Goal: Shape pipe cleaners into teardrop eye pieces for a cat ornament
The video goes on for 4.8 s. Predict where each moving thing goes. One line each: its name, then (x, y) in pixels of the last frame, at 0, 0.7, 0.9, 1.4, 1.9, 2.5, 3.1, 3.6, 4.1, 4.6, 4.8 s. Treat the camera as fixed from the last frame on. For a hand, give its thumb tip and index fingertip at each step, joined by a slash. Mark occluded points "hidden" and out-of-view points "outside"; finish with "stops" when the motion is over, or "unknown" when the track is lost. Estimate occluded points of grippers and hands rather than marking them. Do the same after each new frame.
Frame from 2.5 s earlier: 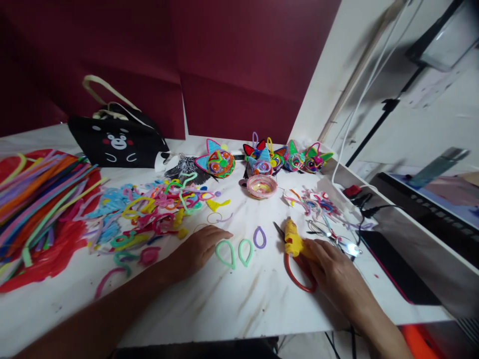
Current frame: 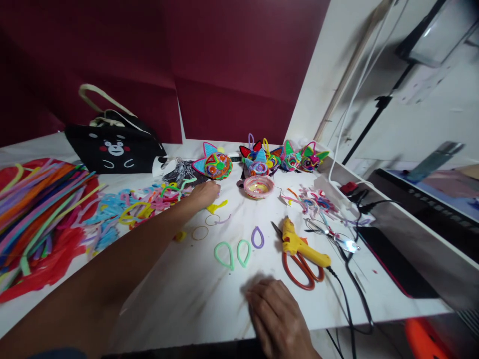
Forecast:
purple pom-pom: hidden (245, 249) (246, 249) (245, 252) (243, 253) (241, 253) (240, 255) (240, 257) (239, 257) stops
left hand: (217, 196)/(218, 197) (244, 250)/(247, 253) (245, 251)/(247, 254) (244, 253)/(246, 256) (243, 254)/(243, 258) (240, 255)/(240, 259) stops
right hand: (257, 307)/(243, 298) (258, 307)/(246, 298) (257, 306)/(246, 297) (256, 306)/(246, 297) (257, 305)/(247, 296) (252, 298)/(240, 283) (242, 288)/(234, 274) (241, 288)/(235, 276) (242, 289)/(234, 275) (248, 277)/(235, 265) (248, 278)/(235, 266)

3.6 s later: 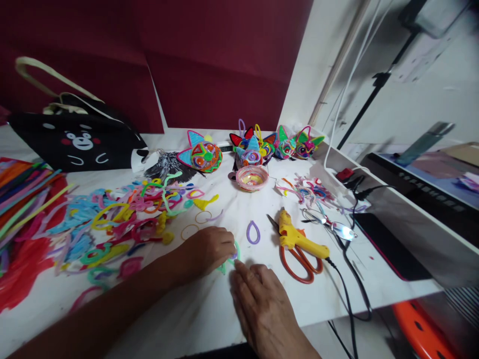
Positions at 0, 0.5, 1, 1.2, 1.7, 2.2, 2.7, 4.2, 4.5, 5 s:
left hand: (235, 253)/(231, 260) (235, 252)/(232, 258) (232, 252)/(232, 258) (231, 253)/(233, 257) (232, 246)/(237, 248) (111, 212)/(119, 208) (73, 249)/(82, 242) (171, 223)/(173, 227) (180, 209)/(182, 214) (187, 188)/(188, 188)
right hand: (237, 289)/(229, 277) (237, 291)/(228, 277) (243, 278)/(229, 265) (244, 279)/(229, 266) (243, 278)/(229, 270) (246, 280)/(232, 276) (243, 284)/(229, 272) (239, 292)/(229, 283) (239, 293)/(231, 281) (242, 296)/(231, 283)

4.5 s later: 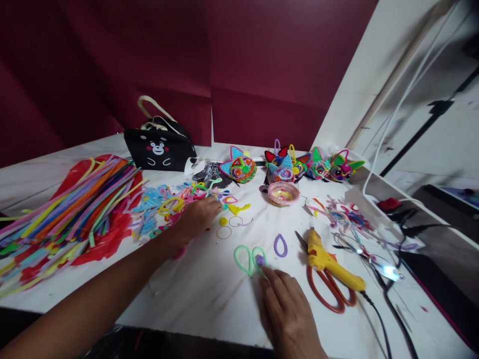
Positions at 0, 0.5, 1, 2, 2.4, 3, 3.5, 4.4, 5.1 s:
purple pom-pom: (226, 192) hidden hidden hidden (242, 223) (245, 258) stops
left hand: (220, 209)/(220, 214) (225, 192)/(225, 193) (226, 190)/(227, 193) (224, 194)/(225, 192) (243, 224)/(242, 221) (247, 257)/(248, 262) (247, 259)/(248, 263) (251, 258)/(246, 268) (238, 261)/(242, 248)
right hand: (266, 294)/(258, 282) (270, 297)/(259, 283) (269, 309)/(258, 294) (269, 305)/(256, 292) (268, 305)/(255, 292) (267, 305)/(256, 292) (267, 305)/(255, 292) (266, 306)/(256, 292) (271, 294)/(263, 278)

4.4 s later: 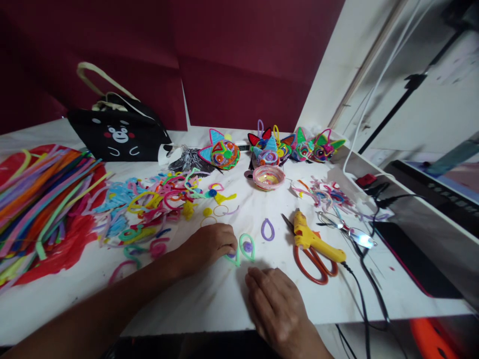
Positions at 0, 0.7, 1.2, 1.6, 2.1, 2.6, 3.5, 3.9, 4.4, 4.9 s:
left hand: (238, 247)/(233, 258) (224, 252)/(228, 238) (225, 253)/(230, 241) (225, 253)/(231, 242) (225, 252)/(236, 243) (226, 250)/(234, 244) (225, 250)/(237, 244) (226, 249)/(234, 245) (225, 247)/(234, 243) (232, 244)/(244, 240)
right hand: (254, 293)/(243, 282) (259, 281)/(250, 266) (254, 276)/(247, 266) (252, 276)/(246, 267) (252, 277)/(245, 267) (251, 277)/(244, 267) (253, 274)/(247, 270) (252, 275)/(247, 268) (252, 275)/(247, 268) (254, 281)/(247, 272)

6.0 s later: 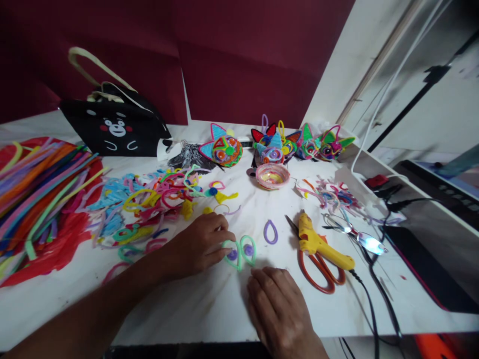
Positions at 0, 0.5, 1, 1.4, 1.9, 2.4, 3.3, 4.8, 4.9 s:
left hand: (228, 249)/(235, 245) (228, 260)/(232, 254) (228, 240)/(229, 240) (214, 218)/(221, 217) (222, 224)/(230, 223) (232, 245)/(239, 244) (199, 201)/(203, 206) (217, 183)/(218, 186) (217, 182)/(218, 183)
right hand: (256, 293)/(246, 283) (256, 293)/(246, 284) (256, 295)/(245, 287) (254, 318)/(242, 312) (260, 309)/(250, 296) (240, 297)/(237, 277) (257, 316)/(244, 310) (256, 307)/(247, 305) (255, 305)/(247, 305)

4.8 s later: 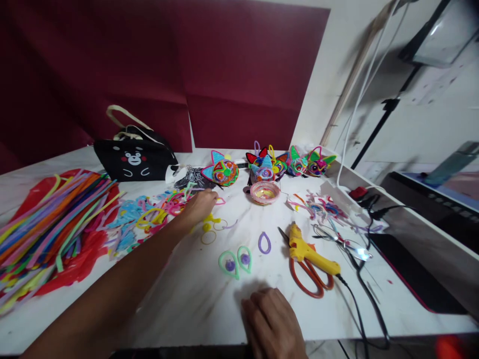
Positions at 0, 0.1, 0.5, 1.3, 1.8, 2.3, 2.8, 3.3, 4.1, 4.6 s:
short lilac pipe cleaner scrap: (231, 225) (231, 225) (231, 225) (237, 231) (241, 236) (240, 223) (231, 230) stops
left hand: (217, 201)/(218, 204) (218, 200)/(219, 201) (221, 203)/(222, 203) (238, 221)/(236, 224) (241, 230)/(238, 228) (236, 223)/(236, 222) (196, 219)/(201, 220) (125, 228)/(127, 226) (141, 227)/(141, 226) (142, 262)/(147, 261)

